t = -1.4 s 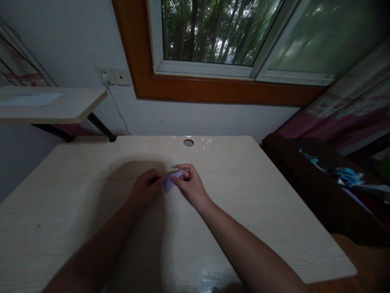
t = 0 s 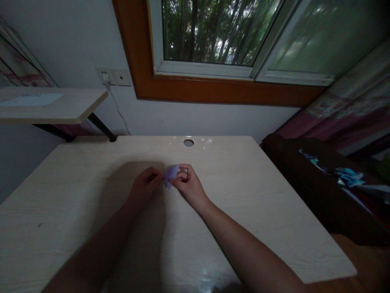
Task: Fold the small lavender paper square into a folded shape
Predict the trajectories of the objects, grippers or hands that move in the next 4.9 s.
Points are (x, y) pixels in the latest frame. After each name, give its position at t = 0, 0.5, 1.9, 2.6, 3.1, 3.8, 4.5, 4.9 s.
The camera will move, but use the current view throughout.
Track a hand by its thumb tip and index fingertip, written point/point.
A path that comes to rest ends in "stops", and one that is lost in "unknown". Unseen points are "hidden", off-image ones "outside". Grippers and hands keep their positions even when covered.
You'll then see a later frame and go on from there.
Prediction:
right hand: (170, 180)/(178, 168) (172, 178)/(178, 167) (173, 179)/(178, 166) (175, 176)/(180, 166) (181, 172)/(185, 165) (180, 171)/(185, 164) (173, 180)/(178, 167) (174, 180)/(178, 166)

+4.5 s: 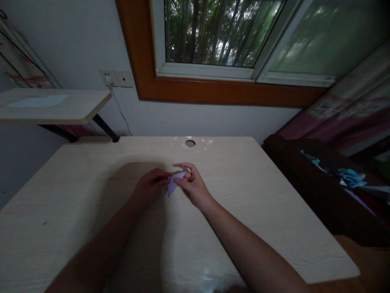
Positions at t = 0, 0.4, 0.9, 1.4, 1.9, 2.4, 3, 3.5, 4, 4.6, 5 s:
left hand: (169, 181)/(171, 177) (170, 181)/(171, 177) (169, 180)/(171, 176) (172, 183)/(167, 189) (171, 183)/(165, 189) (169, 180)/(165, 185) (173, 185)/(172, 188) (174, 187)/(171, 192) (173, 186)/(171, 190) (171, 180)/(168, 184) (174, 185)/(169, 190)
right hand: (176, 180)/(181, 166) (176, 180)/(181, 166) (176, 181)/(181, 166) (176, 179)/(181, 167) (184, 171)/(192, 163) (175, 178)/(176, 178) (175, 178)/(177, 183) (183, 171)/(182, 171) (181, 173)/(180, 175) (178, 176)/(178, 179) (179, 174)/(178, 176)

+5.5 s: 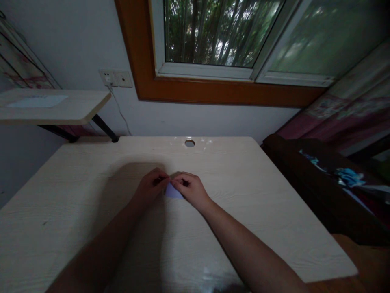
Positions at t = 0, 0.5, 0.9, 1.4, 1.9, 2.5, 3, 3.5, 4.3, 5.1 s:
lavender folded paper: (172, 190) (171, 188) (165, 178) (163, 174) (170, 176) (172, 182) (177, 175) (175, 178) (172, 182) (172, 183)
left hand: (169, 180)/(168, 181) (167, 177)/(165, 180) (157, 169)/(156, 172) (152, 167)/(151, 168) (158, 172)/(157, 173) (169, 179)/(167, 182) (165, 176)/(164, 180) (167, 175)/(167, 174) (170, 180)/(170, 181) (170, 181)/(170, 182)
right hand: (173, 182)/(171, 184) (174, 182)/(172, 183) (176, 180)/(175, 180) (180, 173)/(178, 172) (179, 173)/(178, 175) (177, 177)/(177, 180) (185, 170)/(185, 174) (182, 173)/(181, 175) (175, 180)/(171, 179) (174, 182)/(172, 182)

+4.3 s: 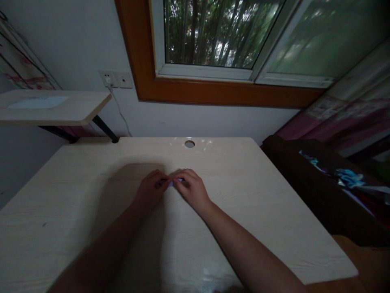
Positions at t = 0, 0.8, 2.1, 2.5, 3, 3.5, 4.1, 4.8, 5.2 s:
lavender folded paper: (172, 182) (172, 184) (172, 183) (182, 172) (174, 181) (172, 184) (171, 177) (171, 178) (174, 173)
left hand: (170, 180)/(170, 182) (170, 181)/(170, 183) (169, 181)/(169, 182) (163, 175)/(163, 177) (170, 181)/(170, 181) (170, 182)/(171, 182) (166, 178)/(166, 180) (163, 176)/(163, 179) (160, 173)/(159, 177)
right hand: (175, 181)/(171, 180) (174, 182)/(173, 183) (177, 179)/(175, 180) (193, 167)/(191, 169) (181, 176)/(178, 178) (175, 182)/(171, 182) (186, 172)/(184, 173) (182, 172)/(181, 175) (186, 169)/(185, 171)

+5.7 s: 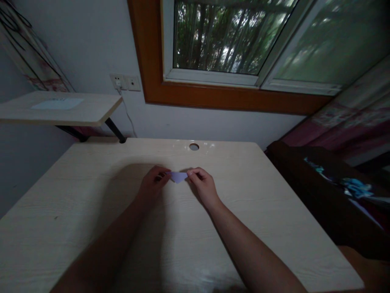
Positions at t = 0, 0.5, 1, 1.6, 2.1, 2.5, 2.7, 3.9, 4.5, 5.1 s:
left hand: (169, 175)/(170, 173) (167, 174)/(166, 179) (167, 175)/(166, 181) (165, 173)/(165, 182) (172, 179)/(172, 171) (175, 185)/(176, 174) (175, 185)/(176, 175) (171, 178)/(169, 180) (170, 177)/(169, 172) (169, 176)/(167, 166)
right hand: (189, 173)/(188, 176) (191, 170)/(190, 173) (187, 175)/(186, 177) (190, 173)/(188, 177) (192, 171)/(191, 177) (191, 172)/(190, 176) (191, 172)/(190, 177) (191, 170)/(187, 178) (179, 182)/(179, 187) (181, 181)/(182, 187)

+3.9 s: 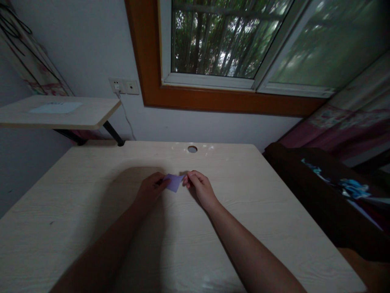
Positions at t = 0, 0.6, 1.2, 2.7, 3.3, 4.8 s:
left hand: (169, 181)/(168, 183) (168, 180)/(167, 175) (167, 179)/(165, 168) (169, 186)/(173, 179) stops
right hand: (189, 173)/(185, 181) (178, 185)/(178, 190) (179, 184)/(180, 190) (189, 177)/(185, 169) (180, 185)/(178, 182) (177, 189)/(176, 192)

